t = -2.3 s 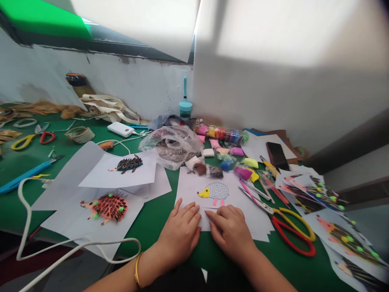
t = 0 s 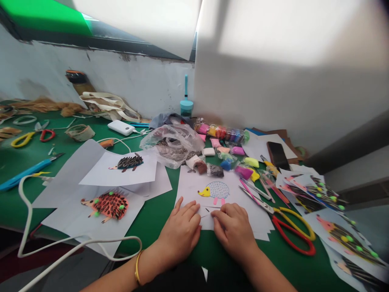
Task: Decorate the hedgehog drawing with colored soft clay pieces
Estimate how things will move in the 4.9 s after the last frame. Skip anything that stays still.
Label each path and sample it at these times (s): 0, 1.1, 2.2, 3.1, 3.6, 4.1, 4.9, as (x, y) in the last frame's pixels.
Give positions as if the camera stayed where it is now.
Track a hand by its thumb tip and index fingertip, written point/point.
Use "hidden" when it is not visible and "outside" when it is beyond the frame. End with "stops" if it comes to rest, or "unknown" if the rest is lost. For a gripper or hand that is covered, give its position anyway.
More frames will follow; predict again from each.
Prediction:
right hand: (217, 217)/(212, 216) (214, 221)/(204, 211) (220, 221)/(209, 213) (211, 221)/(202, 210) (215, 222)/(207, 218) (213, 220)/(202, 205) (213, 218)/(206, 210)

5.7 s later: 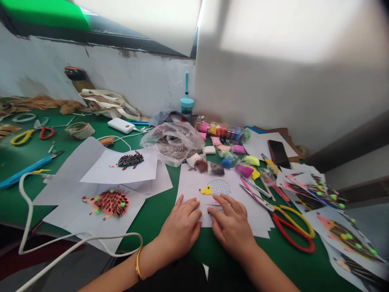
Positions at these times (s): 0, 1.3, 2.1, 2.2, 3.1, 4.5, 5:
left hand: (198, 222)/(203, 216) (198, 222)/(202, 217) (198, 222)/(203, 216) (198, 222)/(203, 217) (199, 222)/(203, 216) (199, 221)/(203, 217) (204, 216)/(204, 216)
right hand: (213, 217)/(207, 210) (225, 217)/(219, 214) (216, 219)/(209, 204) (216, 221)/(210, 210) (221, 222)/(212, 212) (220, 221)/(212, 210) (226, 218)/(216, 209)

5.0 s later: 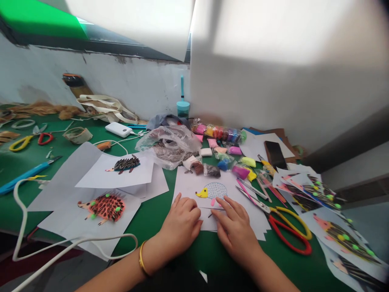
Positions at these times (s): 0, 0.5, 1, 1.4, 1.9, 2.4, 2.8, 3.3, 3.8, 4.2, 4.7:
thin black clay strip: (210, 216) hidden hidden hidden (205, 210) hidden hidden hidden (203, 212) (203, 212) hidden
left hand: (199, 219)/(199, 219) (205, 225)/(213, 214) (202, 227)/(205, 216) (201, 227)/(205, 215) (197, 225)/(204, 215) (196, 224)/(202, 213) (198, 225)/(201, 216) (196, 223)/(201, 214) (198, 222)/(202, 213) (191, 216)/(199, 210) (201, 213)/(201, 213)
right hand: (221, 221)/(211, 212) (224, 219)/(214, 210) (219, 224)/(208, 214) (219, 223)/(208, 212) (216, 219)/(206, 208) (213, 223)/(202, 209) (214, 222)/(204, 210) (213, 222)/(203, 212) (247, 197)/(248, 192) (249, 194)/(249, 197) (252, 192)/(250, 194)

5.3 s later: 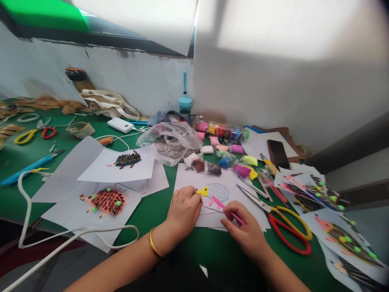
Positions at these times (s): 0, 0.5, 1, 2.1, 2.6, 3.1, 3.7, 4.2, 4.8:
pink plastic clay knife: (227, 211) (215, 217) (211, 214) (218, 210) (222, 214) (221, 214) (222, 214) (223, 215) (220, 217)
right hand: (224, 217)/(225, 216) (217, 220)/(209, 218) (217, 221)/(208, 219) (222, 216)/(213, 210) (223, 217)/(218, 216) (223, 216)/(217, 215) (225, 216)/(218, 214) (224, 218)/(218, 217) (219, 222)/(213, 214)

